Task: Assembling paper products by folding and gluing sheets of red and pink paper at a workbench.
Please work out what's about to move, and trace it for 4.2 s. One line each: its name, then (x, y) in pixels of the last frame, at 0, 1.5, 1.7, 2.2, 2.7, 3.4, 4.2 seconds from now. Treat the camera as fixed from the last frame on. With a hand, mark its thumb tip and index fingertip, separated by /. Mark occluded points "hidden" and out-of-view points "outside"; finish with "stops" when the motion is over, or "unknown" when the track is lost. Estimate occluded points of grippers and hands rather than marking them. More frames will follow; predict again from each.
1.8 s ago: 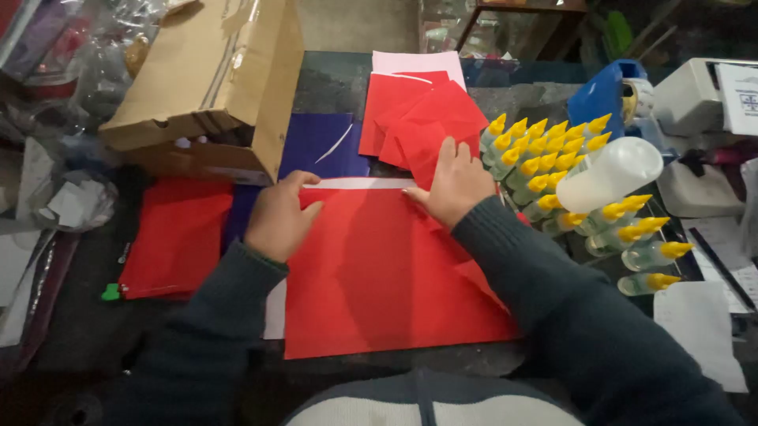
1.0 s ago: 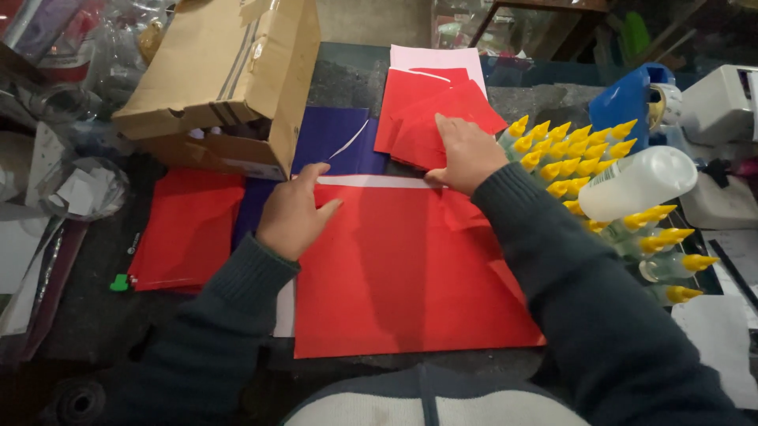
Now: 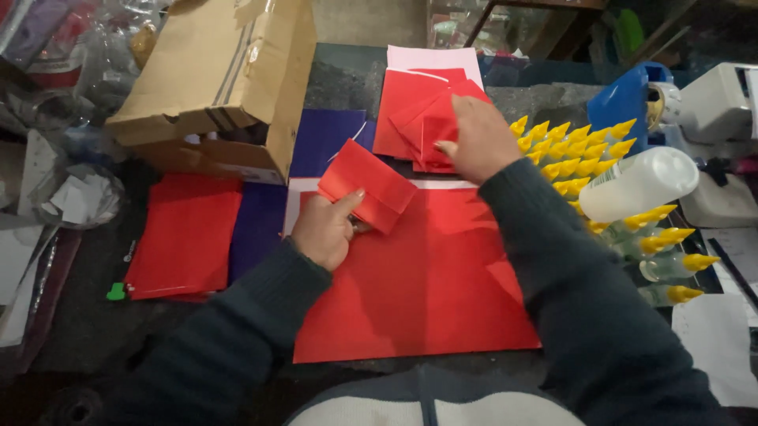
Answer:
bunch of small red paper pieces: (368, 186) (362, 195) (362, 199) (363, 199) (362, 202) (364, 187) (368, 199)
left hand: (357, 192)/(363, 192) (359, 193)/(369, 183) (359, 193)/(370, 184) (354, 194)/(368, 182) (361, 192)/(370, 178) (365, 198)/(366, 183) (368, 203)/(367, 187)
right hand: (435, 147)/(456, 98) (428, 125)/(465, 96) (417, 157)/(456, 116) (457, 88)/(450, 80) (377, 152)/(384, 123) (390, 185)/(382, 171) (399, 196)/(403, 148)

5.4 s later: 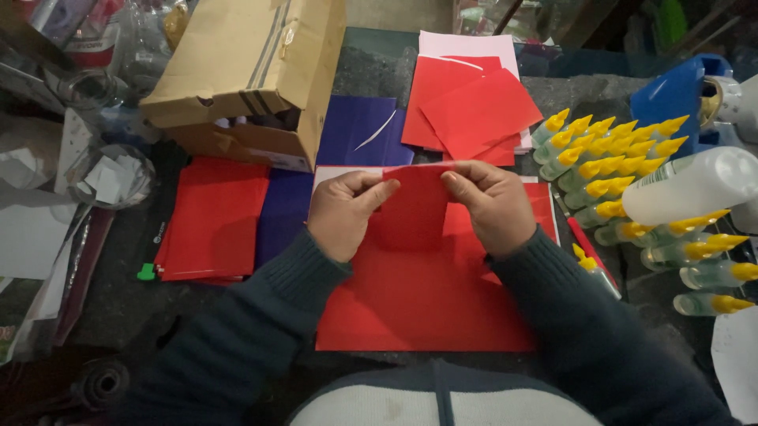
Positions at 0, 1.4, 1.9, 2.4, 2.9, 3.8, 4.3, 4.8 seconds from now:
bunch of small red paper pieces: (415, 206) (412, 184) (420, 180) (432, 180) (464, 236) (469, 230) stops
stack of medium red paper sheets: (470, 110) (470, 110) (470, 110) (470, 110) (470, 110) (459, 98) (451, 98) (443, 97)
left hand: (393, 184)/(396, 186) (396, 193)/(398, 179) (396, 187)/(402, 185) (411, 220)/(415, 208) (427, 183)/(407, 160) (411, 84)/(397, 94) (427, 99)/(405, 97) (425, 97)/(414, 95)
right hand: (448, 177)/(438, 173) (428, 203)/(417, 190) (444, 189)/(440, 189) (455, 185)/(453, 189) (483, 237)/(504, 223) (496, 114)/(517, 101) (470, 107)/(497, 101) (467, 94)/(471, 105)

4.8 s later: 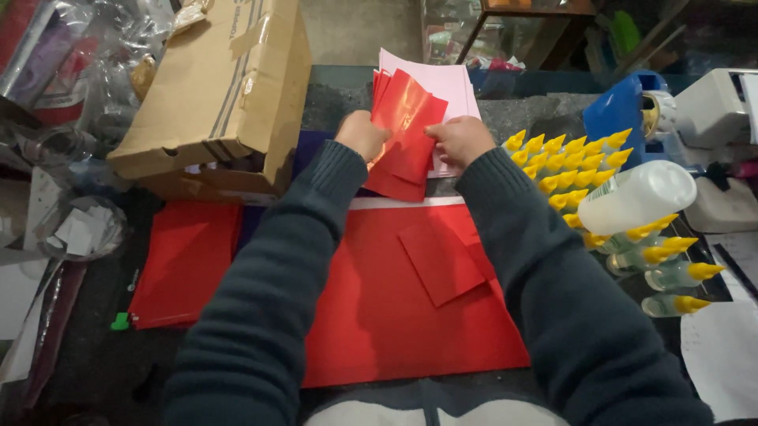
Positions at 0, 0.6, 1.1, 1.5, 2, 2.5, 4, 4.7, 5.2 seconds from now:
stack of medium red paper sheets: (405, 133) (390, 134) (387, 134) (379, 109) (436, 143) (435, 167) (470, 187) (471, 194) (432, 182)
left hand: (388, 133)/(378, 132) (372, 131)/(365, 129) (365, 129)/(356, 125) (355, 113)/(352, 102) (401, 161)/(399, 126) (393, 191)/(388, 152) (406, 204)/(418, 183) (436, 213)/(433, 203) (401, 154)/(416, 153)
right hand: (428, 128)/(433, 138) (439, 128)/(432, 129) (438, 132)/(434, 136) (441, 123)/(436, 128) (441, 153)/(440, 127) (463, 171)/(465, 122) (476, 158)/(471, 170) (465, 172)/(463, 181) (450, 197)/(436, 179)

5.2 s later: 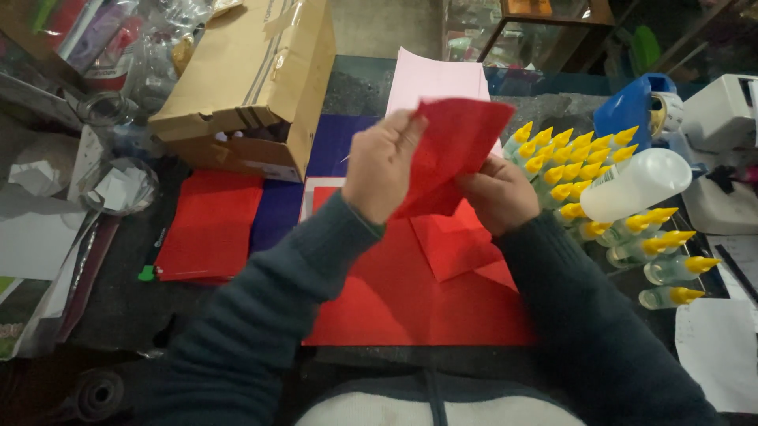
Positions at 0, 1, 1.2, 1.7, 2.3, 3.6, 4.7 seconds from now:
bunch of small red paper pieces: (450, 243) (450, 243) (450, 243) (450, 243) (450, 243) (444, 243) (457, 100)
stack of medium red paper sheets: (448, 154) (439, 102) (398, 62) (397, 79) (423, 89) (452, 110) (452, 110)
left hand: (421, 124)/(434, 126) (393, 144)/(399, 149) (361, 83)/(376, 79) (369, 95)/(373, 96) (400, 101)/(397, 110) (430, 231)/(426, 224) (440, 89)/(443, 84)
right hand: (463, 174)/(451, 158) (481, 136)/(468, 132) (491, 136)/(485, 132) (437, 240)/(467, 219) (440, 237)/(469, 219) (439, 278)/(468, 233) (477, 257)/(498, 225)

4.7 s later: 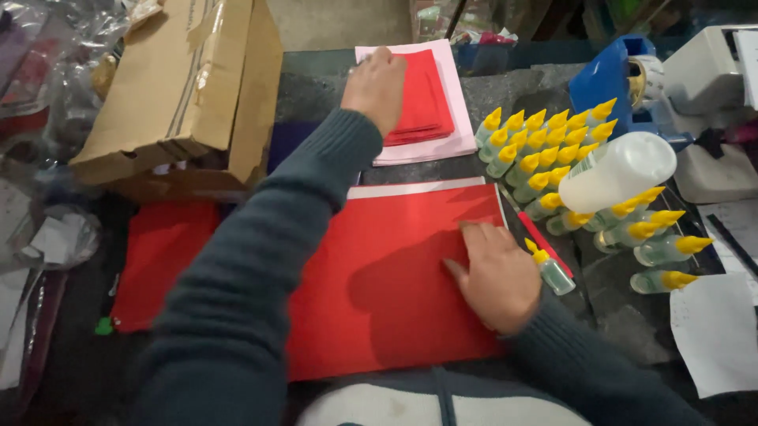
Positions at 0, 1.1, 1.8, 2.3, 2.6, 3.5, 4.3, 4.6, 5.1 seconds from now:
large red sheet with white back: (391, 278) (401, 287) (398, 296) (513, 266) (480, 188) (404, 270) (407, 264) (404, 259) (410, 282)
left hand: (390, 80)/(393, 74) (394, 388)/(387, 358) (386, 393)/(386, 395) (280, 325)/(282, 316) (285, 247)/(299, 242) (310, 310)/(315, 276) (326, 330)/(312, 329) (328, 316)/(315, 322) (333, 291)/(334, 291)
right hand: (447, 264)/(465, 227) (526, 327)/(538, 307) (557, 312)/(543, 296) (552, 274)/(544, 248) (543, 316)/(504, 269) (502, 280)/(489, 265) (494, 300)/(501, 307) (487, 297)/(493, 307) (484, 284)/(494, 298)

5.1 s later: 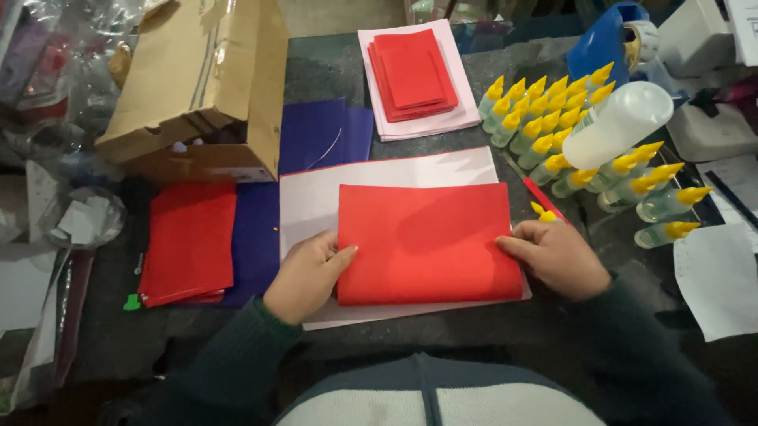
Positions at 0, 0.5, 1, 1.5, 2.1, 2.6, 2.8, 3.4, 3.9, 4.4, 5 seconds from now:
left hand: (355, 250)/(355, 252) (355, 244)/(353, 249) (358, 249)/(361, 253) (363, 244)/(327, 216) (444, 271)/(430, 220) (441, 279)/(432, 220) (443, 282)/(432, 221) (447, 263)/(421, 192) (448, 265)/(418, 189) (440, 252)/(422, 192) (447, 252)/(423, 188)
right hand: (498, 241)/(508, 254) (487, 231)/(503, 239) (488, 235)/(503, 242) (486, 233)/(502, 242) (486, 233)/(501, 244) (487, 233)/(502, 240) (487, 233)/(504, 242) (486, 234)/(504, 244) (486, 238)/(502, 240) (455, 330)/(446, 289) (522, 304)/(532, 275)

